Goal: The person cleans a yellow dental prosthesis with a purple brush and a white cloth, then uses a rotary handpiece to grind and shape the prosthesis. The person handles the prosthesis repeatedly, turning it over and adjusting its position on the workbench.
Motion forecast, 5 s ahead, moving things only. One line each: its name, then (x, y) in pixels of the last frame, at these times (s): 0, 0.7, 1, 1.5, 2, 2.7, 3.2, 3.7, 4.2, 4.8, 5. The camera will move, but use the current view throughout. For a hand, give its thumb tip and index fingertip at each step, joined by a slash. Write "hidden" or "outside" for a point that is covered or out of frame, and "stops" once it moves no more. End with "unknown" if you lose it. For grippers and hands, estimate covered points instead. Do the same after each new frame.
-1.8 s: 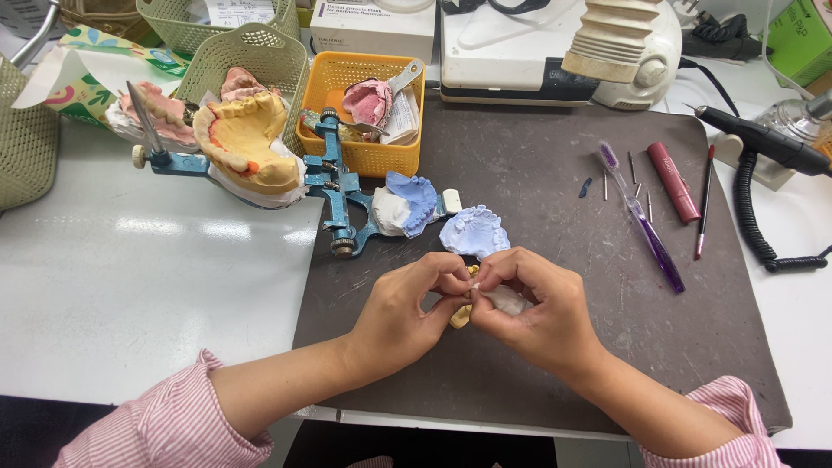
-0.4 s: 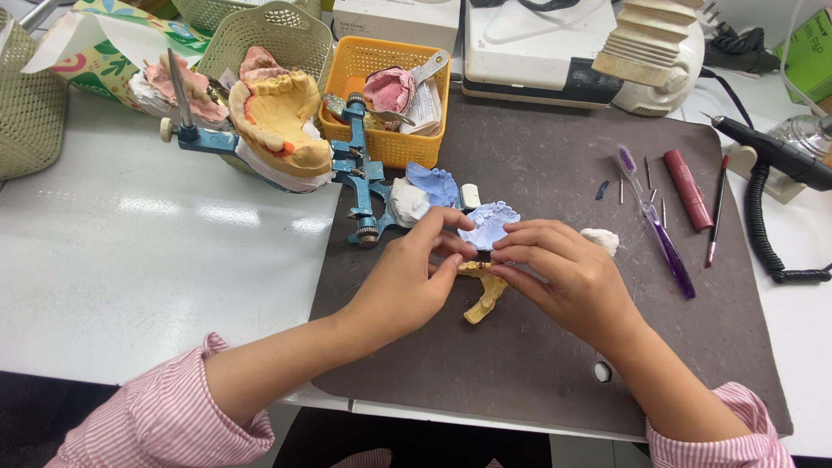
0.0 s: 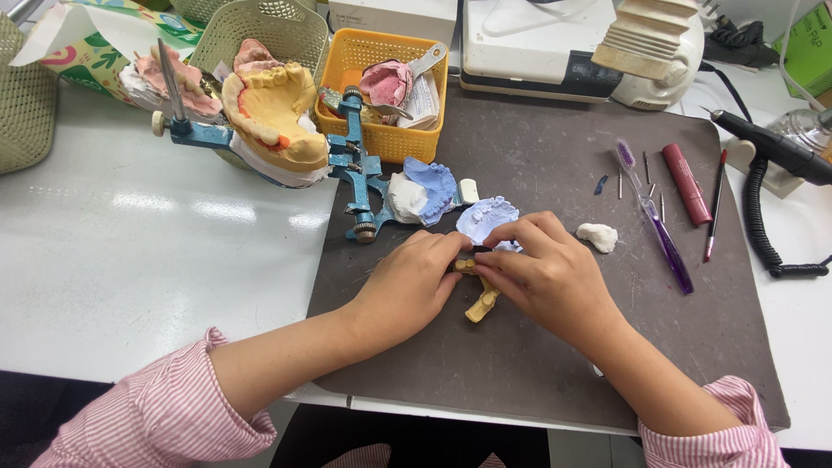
small yellow dental arch model: (485, 289) (489, 286) (492, 284) (495, 282) (494, 287) (493, 289) (514, 308) (512, 297) stops
tiny tooth-coloured dental crown: hidden hidden hidden hidden hidden (480, 266) (491, 280) (506, 297) stops
left hand: (458, 276)/(464, 248) (461, 281)/(477, 260) (463, 282)/(480, 261) (467, 277)/(481, 259) (478, 274)/(472, 265) (469, 279)/(469, 261) (472, 296)/(504, 270) (481, 290)/(493, 261) (487, 295)/(494, 270) (473, 296)/(493, 277) (473, 295)/(493, 279)
right hand: (482, 274)/(482, 258) (539, 229)/(522, 208) (540, 232)/(526, 200) (562, 221)/(554, 168) (559, 223)/(551, 207) (540, 235)/(536, 231) (538, 346)/(526, 278) (530, 336)/(512, 285) (528, 333)/(513, 286) stops

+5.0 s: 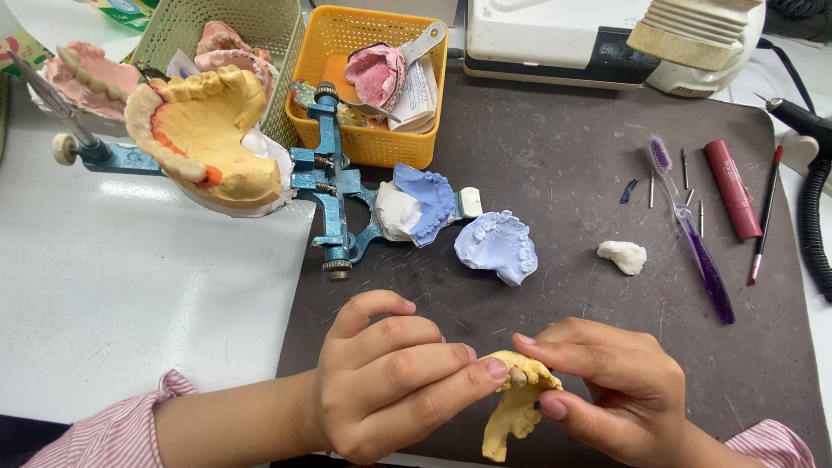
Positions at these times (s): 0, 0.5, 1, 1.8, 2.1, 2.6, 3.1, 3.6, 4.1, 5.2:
small yellow dental arch model: (520, 396) (525, 401) (532, 404) (535, 404) (534, 404) (522, 367) (514, 353) (515, 365) (512, 359) (492, 333)
tiny tooth-coloured dental crown: (517, 377) (516, 376) (517, 378) (516, 374) (514, 371) (506, 339) (494, 319) (494, 328) (492, 325) hidden
left hand: (469, 376)/(494, 369) (478, 381)/(496, 368) (484, 386)/(494, 372) (488, 390)/(494, 367) (492, 389)/(495, 365) (475, 354)/(479, 333) (470, 340)/(470, 321) (469, 353)/(470, 330) (467, 347)/(469, 328) (479, 362)/(487, 318)
right hand: (542, 403)/(525, 343) (545, 403)/(524, 343) (550, 405)/(524, 347) (552, 397)/(520, 346) (552, 392)/(520, 344) (581, 314)/(561, 273) (595, 263)/(586, 256) (628, 257)/(595, 277) (578, 253)/(571, 227) (510, 343)/(515, 303)

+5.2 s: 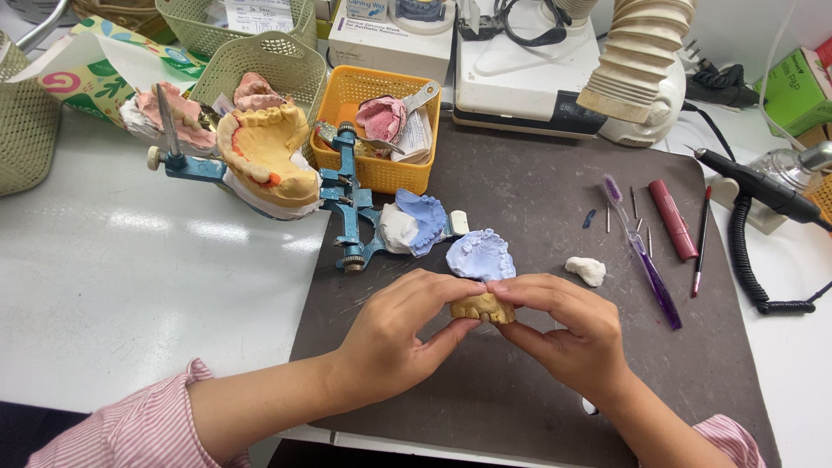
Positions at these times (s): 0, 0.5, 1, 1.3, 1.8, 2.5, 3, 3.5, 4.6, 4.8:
small yellow dental arch model: (482, 308) (485, 311) (481, 332) (479, 327) (476, 327) (476, 332) (474, 329) (473, 337) stops
crumpled white cloth: (586, 270) (586, 270) (586, 270) (586, 270) (572, 269) (517, 308) (517, 309) (510, 312) (516, 297) (515, 300)
left hand: (472, 328)/(479, 288) (475, 331)/(485, 296) (471, 321)/(474, 309) (462, 317)/(471, 300) (464, 314)/(463, 302) (469, 316)/(465, 304) (470, 311)/(469, 300) (474, 310)/(471, 304) (469, 302)/(477, 290) (470, 306)/(477, 291)
right hand: (496, 323)/(499, 286) (489, 320)/(493, 291) (485, 328)/(482, 303) (559, 265)/(559, 250) (551, 260)/(552, 246) (495, 322)/(498, 309) (492, 318)/(498, 305) (489, 322)/(494, 308) (509, 312)/(507, 293) (506, 320)/(521, 292)

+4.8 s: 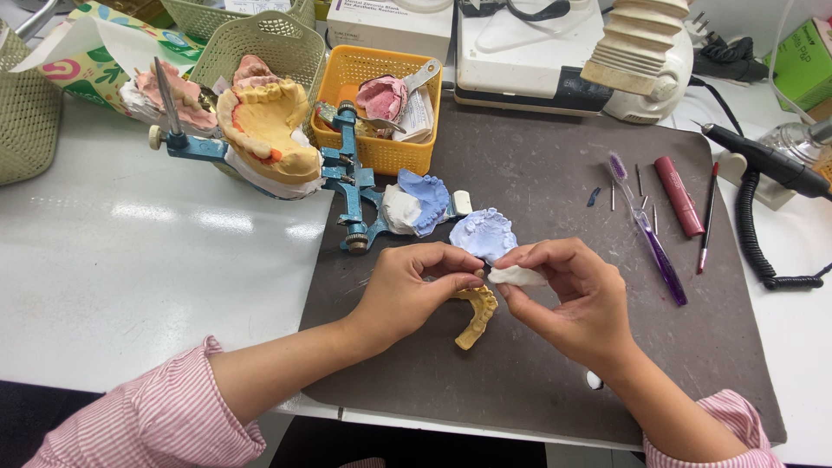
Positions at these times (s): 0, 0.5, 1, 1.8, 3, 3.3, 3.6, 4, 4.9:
crumpled white cloth: (516, 276) (508, 274) (507, 275) (506, 279) (548, 232) stops
purple toothbrush: (647, 230) (647, 230) (647, 230) (647, 230) (634, 198) (631, 176) (566, 222) (559, 262) (593, 239)
tiny tooth-coloured dental crown: (481, 274) (480, 279) (482, 278) (490, 296) (472, 280) (445, 264) (453, 277) (469, 291) (471, 301)
left hand: (471, 280)/(479, 267) (474, 284)/(480, 271) (476, 285)/(486, 269) (477, 294)/(483, 284) (460, 285)/(474, 273) (432, 267)/(446, 256) (441, 282)/(451, 270) (457, 293)/(464, 283) (458, 303)/(464, 292)
right hand: (507, 293)/(521, 265) (496, 284)/(534, 265) (496, 284)/(539, 267) (499, 288)/(532, 272) (628, 196)/(639, 182) (629, 187)/(629, 169) (568, 241)/(571, 204) (531, 307)/(530, 283) (537, 295)/(532, 273)

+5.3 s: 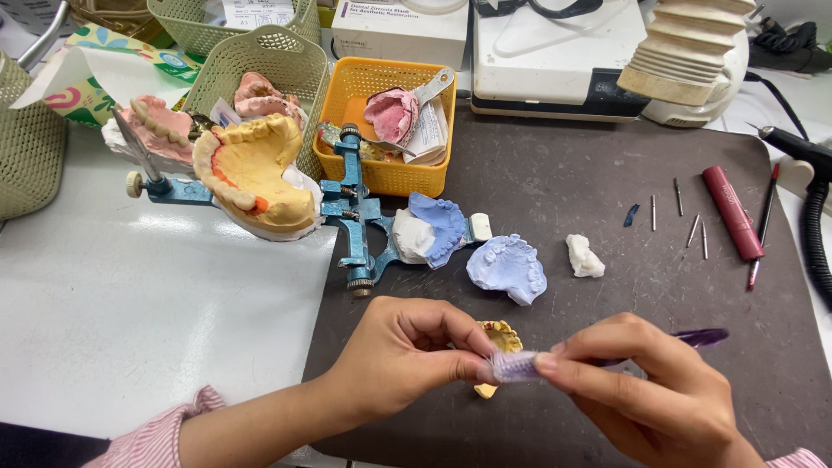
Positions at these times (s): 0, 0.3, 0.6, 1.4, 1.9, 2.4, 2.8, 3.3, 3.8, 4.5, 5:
purple toothbrush: (614, 352) (625, 341) (633, 332) (603, 312) (583, 333) (596, 326) (595, 327) (585, 340) (578, 337) (580, 331) (613, 354)
tiny tooth-coloured dental crown: hidden hidden hidden (502, 345) (497, 337) (498, 341) (496, 342) (484, 339) (487, 338) (487, 336) hidden
left hand: (483, 367)/(490, 354) (486, 366)/(490, 353) (485, 367)/(491, 357) (483, 352)/(503, 336) (484, 346)/(509, 326) (482, 342)/(504, 324) (482, 349)/(505, 328) (478, 349)/(491, 330) stops
right hand: (573, 368)/(568, 345) (568, 373)/(561, 349) (563, 367)/(558, 346) (604, 316)/(602, 298) (571, 341)/(565, 318) (588, 331)/(583, 310) (590, 332)/(585, 311) (576, 345)/(573, 325) (569, 343)/(566, 323) (571, 341)/(574, 322) (557, 354)/(560, 342)

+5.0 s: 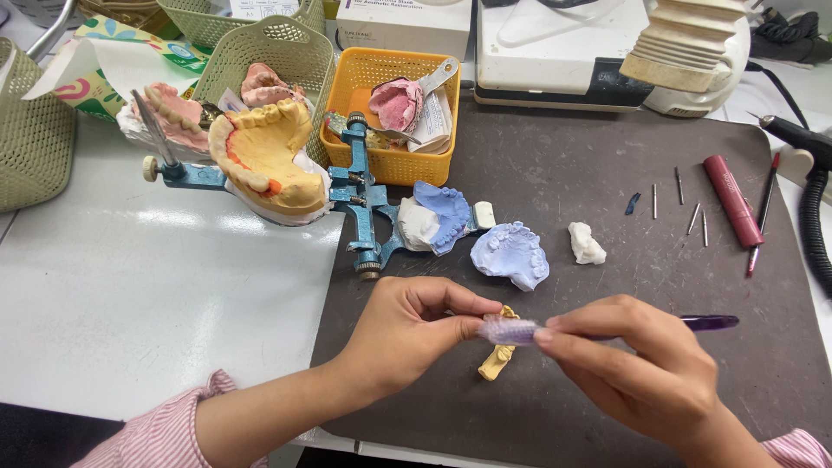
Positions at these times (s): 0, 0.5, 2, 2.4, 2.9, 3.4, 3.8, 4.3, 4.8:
purple toothbrush: (611, 328) (610, 329) (628, 325) (621, 333) (616, 350) (650, 329) (630, 336) (640, 334) (651, 340)
tiny tooth-coloured dental crown: hidden hidden (488, 321) (489, 325) (491, 331) (492, 337) (494, 339) (497, 342) (496, 347)
left hand: (484, 326)/(493, 311) (480, 324)/(492, 310) (479, 333)/(488, 321) (479, 334)/(491, 320) (480, 342)/(490, 328) (481, 345)/(494, 330) (479, 336)/(490, 321) (482, 348)/(499, 331) (486, 359)/(502, 346)
right hand: (557, 332)/(561, 318) (562, 312)/(565, 307) (545, 339)/(549, 325) (554, 346)/(555, 335) (560, 354)/(565, 335) (578, 328)/(589, 309) (556, 352)/(563, 334) (557, 358)/(566, 341) (565, 367)/(573, 354)

